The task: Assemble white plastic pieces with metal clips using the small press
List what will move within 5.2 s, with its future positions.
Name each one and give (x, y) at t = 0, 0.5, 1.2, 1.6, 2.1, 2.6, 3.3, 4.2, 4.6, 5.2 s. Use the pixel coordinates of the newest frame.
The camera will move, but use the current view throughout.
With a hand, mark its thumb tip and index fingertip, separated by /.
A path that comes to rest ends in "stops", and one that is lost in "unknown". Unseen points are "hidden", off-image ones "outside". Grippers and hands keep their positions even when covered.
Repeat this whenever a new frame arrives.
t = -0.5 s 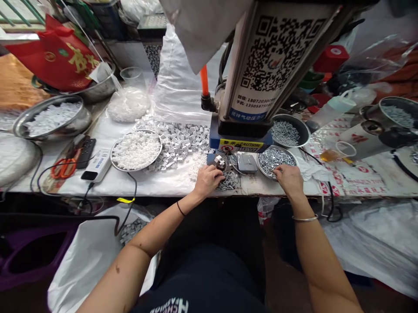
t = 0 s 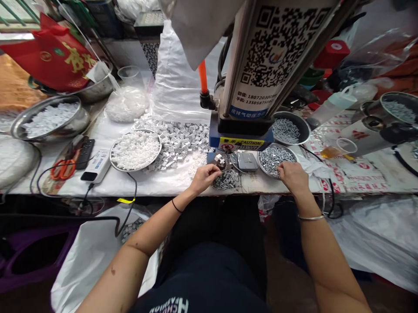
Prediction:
small metal pin: (279, 168) (250, 168) (226, 174) (223, 174) (226, 183) (224, 171) hidden hidden hidden hidden
silver metal clip: hidden hidden hidden hidden hidden (215, 170) (217, 174) (222, 157) stops
left hand: (221, 172)/(221, 173) (222, 176)/(221, 172) (223, 178)/(220, 173) (223, 179)/(223, 175) (206, 150)/(206, 150) (213, 168)/(214, 166) (217, 171)/(220, 171) (220, 154)/(224, 152) (222, 159)/(224, 152) (226, 163)/(228, 158)
right hand: (279, 168)/(280, 169) (250, 169)/(251, 166) (229, 175)/(230, 173) (224, 181)/(223, 179) (228, 185)/(226, 184) (226, 173)/(226, 171) (221, 181)/(215, 175) (225, 157)/(224, 156) (224, 161)/(219, 161) (251, 174)/(242, 164)

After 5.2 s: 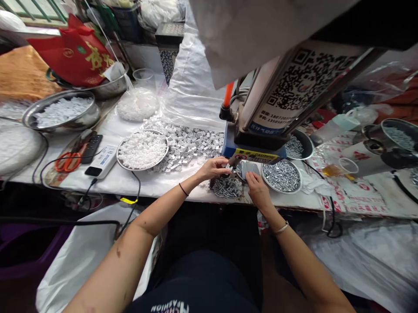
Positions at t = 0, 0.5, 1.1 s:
left hand: (231, 172)/(233, 167) (232, 161)/(229, 159) (230, 170)/(230, 169)
right hand: (254, 185)/(245, 174) (229, 167)/(228, 163) (231, 174)/(228, 173)

